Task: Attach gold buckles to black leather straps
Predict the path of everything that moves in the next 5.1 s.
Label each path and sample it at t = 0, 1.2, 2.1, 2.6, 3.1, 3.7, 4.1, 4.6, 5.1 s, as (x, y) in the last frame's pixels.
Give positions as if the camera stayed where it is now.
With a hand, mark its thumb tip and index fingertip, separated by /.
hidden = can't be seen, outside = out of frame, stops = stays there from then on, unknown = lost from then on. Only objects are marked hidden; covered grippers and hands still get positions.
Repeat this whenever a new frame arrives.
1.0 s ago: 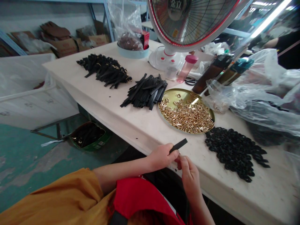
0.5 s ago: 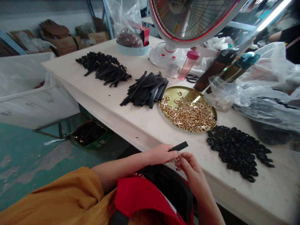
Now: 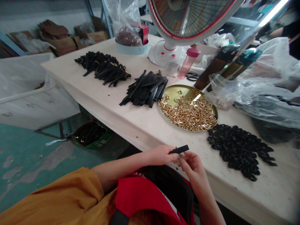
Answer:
black leather strap: (175, 151) (177, 170) (181, 172) (177, 146) (174, 130) (182, 139) (190, 147) (187, 146) (187, 144)
gold buckle: (179, 158) (188, 167) (180, 171) (177, 148) (173, 131) (180, 139) (188, 149) (186, 146) (183, 143)
left hand: (178, 158)/(176, 159) (179, 174)/(175, 177) (181, 178)/(178, 179) (178, 147)/(172, 150) (174, 128)/(168, 133) (183, 141)/(177, 142) (192, 150)/(185, 150) (186, 151)/(182, 150) (184, 147)/(179, 149)
right hand: (181, 160)/(183, 154) (191, 167)/(190, 161) (184, 173)/(183, 170) (182, 147)/(180, 153) (177, 131)/(176, 136) (183, 140)/(179, 143) (196, 147)/(191, 152) (188, 147)/(186, 149) (187, 146)/(187, 146)

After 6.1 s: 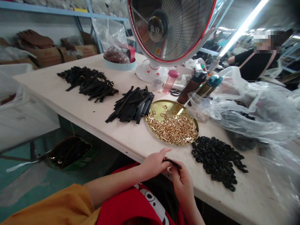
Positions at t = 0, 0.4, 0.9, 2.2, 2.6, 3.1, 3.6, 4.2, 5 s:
black leather strap: (170, 161) (166, 149) (163, 148) (177, 158) (173, 160) (171, 164) (173, 165) (173, 170) (166, 171)
gold buckle: (166, 159) hidden hidden hidden hidden hidden (170, 163) (174, 165) (180, 168)
small black leather loop: hidden hidden hidden (183, 157) (178, 160) (175, 164) (172, 166) (173, 172) (169, 171)
left hand: (173, 164)/(173, 156) (168, 151)/(166, 155) (165, 149)/(163, 154) (177, 159)/(174, 164) (173, 161)/(170, 166) (173, 166)/(174, 166) (170, 164)/(172, 158) (171, 166)/(171, 166) (169, 177)/(170, 172)
right hand: (173, 167)/(171, 162) (187, 145)/(186, 144) (201, 147)/(199, 146) (186, 157)/(186, 155) (182, 161)/(182, 160) (178, 162)/(175, 159) (175, 164)/(173, 160) (176, 167)/(171, 164) (175, 166)/(178, 163)

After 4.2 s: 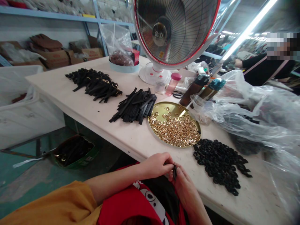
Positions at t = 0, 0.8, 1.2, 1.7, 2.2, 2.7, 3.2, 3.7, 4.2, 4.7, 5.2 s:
black leather strap: (174, 170) (168, 171) (169, 171) (168, 176) (168, 174) (172, 166) (165, 152) stops
gold buckle: (176, 165) (182, 168) (183, 172) (179, 177) (179, 169) (180, 163) (180, 158) stops
small black leather loop: (175, 171) (171, 170) (172, 172) (170, 177) (169, 175) (171, 163) (173, 155) stops
black leather strap: hidden hidden hidden hidden hidden hidden hidden (142, 125) (159, 176) (164, 174) (163, 177)
left hand: (172, 166)/(172, 166) (170, 178)/(171, 172) (168, 175)/(171, 174) (167, 179)/(173, 178) (167, 177)/(170, 181) (172, 169)/(175, 165) (143, 122)/(141, 119) (153, 126)/(144, 125) (170, 176)/(174, 172) (175, 165)/(180, 167) (174, 175)/(183, 167)
right hand: (178, 167)/(173, 164) (176, 167)/(179, 164) (175, 169)/(177, 168) (172, 176)/(171, 177) (172, 173)/(173, 173) (176, 165)/(174, 163) (180, 159)/(180, 155) (195, 158)/(193, 154) (201, 151)/(202, 152) (190, 164)/(190, 164) (187, 165)/(186, 162)

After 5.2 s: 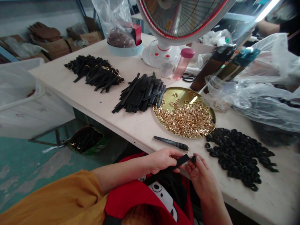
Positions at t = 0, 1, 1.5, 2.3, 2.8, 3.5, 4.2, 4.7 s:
black leather strap: (169, 169) (180, 159) (178, 162) (178, 167) (180, 163) (176, 146) (175, 142) (172, 144)
small black leather loop: (194, 159) (191, 163) (191, 164) (183, 167) (187, 164) hidden hidden hidden
gold buckle: hidden hidden hidden hidden hidden (197, 140) (187, 146) (180, 148)
left hand: (181, 168)/(192, 160) (183, 160)/(181, 163) (182, 165)/(178, 167) (179, 168)/(175, 172) (183, 165)/(180, 169) (177, 149)/(177, 152) (186, 145)/(179, 147) (182, 150)/(179, 150)
right hand: (196, 157)/(195, 155) (193, 165)/(192, 158) (192, 164)/(192, 160) (188, 169)/(188, 167) (190, 164)/(186, 159) (196, 144)/(194, 141) (184, 146)/(185, 146) (178, 153)/(177, 152)

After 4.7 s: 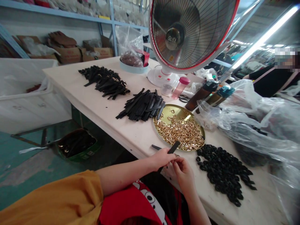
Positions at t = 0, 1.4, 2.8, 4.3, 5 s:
black leather strap: (169, 153) (176, 167) (179, 170) (173, 161) (172, 160)
gold buckle: (176, 158) (186, 167) (175, 167) hidden hidden
left hand: (177, 159)/(175, 160) (174, 168)/(175, 172) (181, 172)/(172, 173) (174, 162)/(175, 163) (173, 162)/(174, 161)
right hand: (174, 163)/(173, 162) (186, 168)/(184, 163) (179, 173)/(176, 169) (184, 163)/(181, 159) (183, 164)/(184, 158)

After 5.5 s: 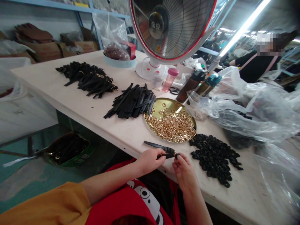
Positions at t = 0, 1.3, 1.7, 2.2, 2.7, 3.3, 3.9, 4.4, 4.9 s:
small black leather loop: hidden hidden (191, 144) (176, 150) (176, 152) (173, 157) (171, 160) (168, 160) (168, 161)
left hand: (165, 157)/(167, 157) (166, 159)/(168, 159) (167, 156)/(169, 156) (166, 154)/(168, 154) (166, 154)/(168, 153) (165, 159)/(166, 162) (166, 160)/(167, 163) (163, 163)/(168, 155) (162, 163)/(166, 155)
right hand: (178, 156)/(179, 154) (198, 141)/(197, 141) (193, 143)/(193, 146) (179, 150)/(179, 149) (179, 151)/(178, 153) (176, 156)/(175, 154) (172, 160)/(170, 159) (170, 161)/(168, 159) (177, 162)/(169, 162)

